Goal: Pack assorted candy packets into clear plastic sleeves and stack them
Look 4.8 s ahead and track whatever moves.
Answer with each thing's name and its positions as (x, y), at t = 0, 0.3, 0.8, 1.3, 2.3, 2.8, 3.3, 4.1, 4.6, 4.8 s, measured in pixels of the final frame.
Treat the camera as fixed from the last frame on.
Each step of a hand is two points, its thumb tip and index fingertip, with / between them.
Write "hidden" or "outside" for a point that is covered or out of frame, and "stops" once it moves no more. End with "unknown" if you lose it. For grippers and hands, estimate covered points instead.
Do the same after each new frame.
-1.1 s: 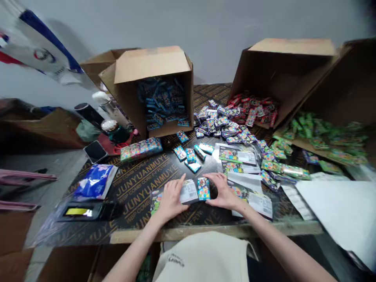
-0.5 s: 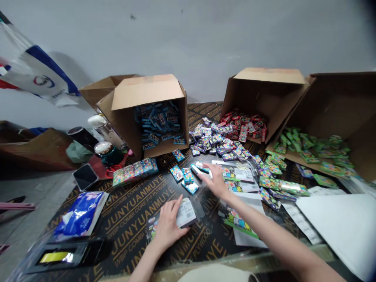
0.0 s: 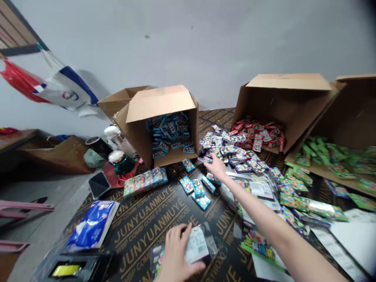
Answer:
clear printed plastic sleeve: (183, 251) (178, 259) (178, 259) (185, 254) (194, 241) (196, 239) (197, 237) (175, 271) (175, 271) (191, 255)
purple candy packet: (207, 159) (199, 208) (216, 250) (219, 233) hidden hidden hidden hidden hidden hidden
red candy packet: hidden hidden hidden hidden hidden hidden (251, 142) (214, 243) (210, 234) (222, 224)
left hand: (200, 264)/(191, 225) (195, 207)/(201, 207) (217, 243)/(212, 250) (196, 274)/(193, 228) (198, 250)/(196, 223) unknown
right hand: (205, 163)/(209, 158) (213, 209)/(209, 205) (221, 274)/(211, 230) (221, 248)/(215, 220) (263, 167)/(273, 157) (242, 151)/(243, 149) (256, 146)/(257, 139) (223, 264)/(215, 219) (218, 257)/(211, 214) (227, 237)/(221, 211)

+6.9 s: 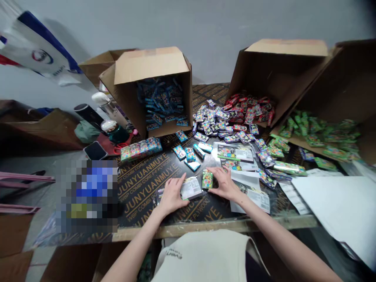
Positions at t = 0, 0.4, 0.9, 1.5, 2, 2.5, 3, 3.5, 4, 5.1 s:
clear printed plastic sleeve: (182, 190) (187, 182) (199, 197) (208, 198) (218, 195) (217, 192) (210, 197) stops
white label sheet: (247, 180) (247, 180) (247, 180) (247, 180) (247, 180) (243, 180) (239, 175) (224, 181) (222, 171) (226, 205)
left hand: (188, 202)/(185, 174) (193, 185)/(179, 164) (191, 172)/(193, 173) (201, 174)/(200, 172) (202, 178)/(204, 179) (200, 177)/(202, 177) (213, 173)/(215, 178) (220, 178)/(218, 177) (219, 183)/(206, 161) (219, 188)/(218, 190)
right hand: (210, 190)/(208, 170) (208, 168)/(215, 152) (210, 167)/(211, 161) (213, 172)/(210, 170) (215, 174)/(211, 175) (244, 172)/(243, 168) (253, 179)/(248, 178) (244, 187)/(245, 164) (240, 180)/(239, 168) (235, 185)/(239, 185)

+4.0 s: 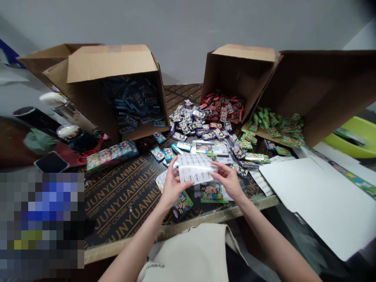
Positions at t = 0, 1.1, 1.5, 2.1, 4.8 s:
white label sheet: (195, 168) (200, 200) (199, 201) (196, 201) hidden
left hand: (193, 180)/(181, 160) (193, 185)/(193, 187) stops
right hand: (213, 175)/(212, 164) (208, 180)/(212, 180) (212, 178)/(207, 178) (210, 176)/(207, 177) unknown

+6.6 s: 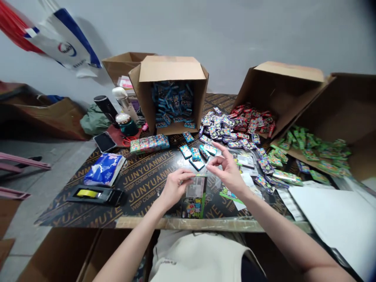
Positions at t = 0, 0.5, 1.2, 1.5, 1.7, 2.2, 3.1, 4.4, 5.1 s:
clear printed plastic sleeve: (195, 197) (193, 200) (186, 164) (197, 187) (195, 199) (195, 199) (195, 198) (149, 143) (149, 143)
clear printed plastic sleeve: (241, 160) (241, 160) (241, 160) (241, 160) (241, 160) (241, 160) (241, 160) hidden (195, 189)
left hand: (193, 181)/(198, 178) (193, 181)/(191, 179) (166, 172)/(163, 172) (187, 187)/(178, 172) (194, 179)/(196, 174) (195, 180)/(197, 178) (195, 179)/(191, 176) (181, 156)/(178, 146) (198, 186)/(205, 179)
right hand: (209, 165)/(215, 144) (195, 173)/(197, 151) (209, 168)/(215, 158) (209, 172)/(213, 151) (204, 180)/(206, 158) (206, 174)/(206, 159) (194, 174)/(196, 173) unknown

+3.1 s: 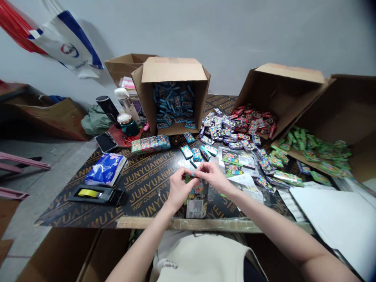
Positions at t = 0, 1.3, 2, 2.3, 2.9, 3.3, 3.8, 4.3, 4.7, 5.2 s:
clear printed plastic sleeve: (197, 197) (151, 143) stops
clear printed plastic sleeve: (238, 158) hidden (198, 188) (201, 196) (200, 192) (203, 179) (212, 190) (216, 191) (216, 192) (198, 192)
left hand: (197, 179)/(193, 176) (182, 156)/(179, 146) (200, 186)/(207, 179) (207, 194)/(209, 185) (195, 179)/(197, 185) (198, 185)/(198, 183) (207, 183)/(207, 178) (210, 182)/(212, 179) (209, 177)/(208, 177) unknown

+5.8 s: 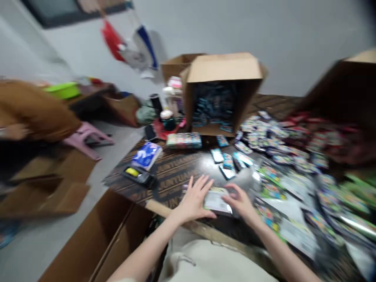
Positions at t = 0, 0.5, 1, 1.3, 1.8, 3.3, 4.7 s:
clear printed plastic sleeve: (210, 199) (205, 192) (197, 197) (205, 193) (208, 190) (204, 189) (209, 193)
blue candy packet: (227, 172) (228, 173) (224, 194) (236, 192) (229, 196) hidden hidden
left hand: (215, 218)/(213, 181) (219, 202)/(216, 183) (228, 190)/(226, 192) (216, 211)/(217, 181) (211, 202)/(220, 179) (242, 216)/(245, 187) (227, 186)/(227, 183)
right hand: (226, 199)/(227, 191) (230, 180)/(236, 168) (232, 211)/(236, 180) (238, 205)/(241, 181) (237, 214)/(239, 184) (294, 208)/(289, 199) (244, 178)/(237, 177)

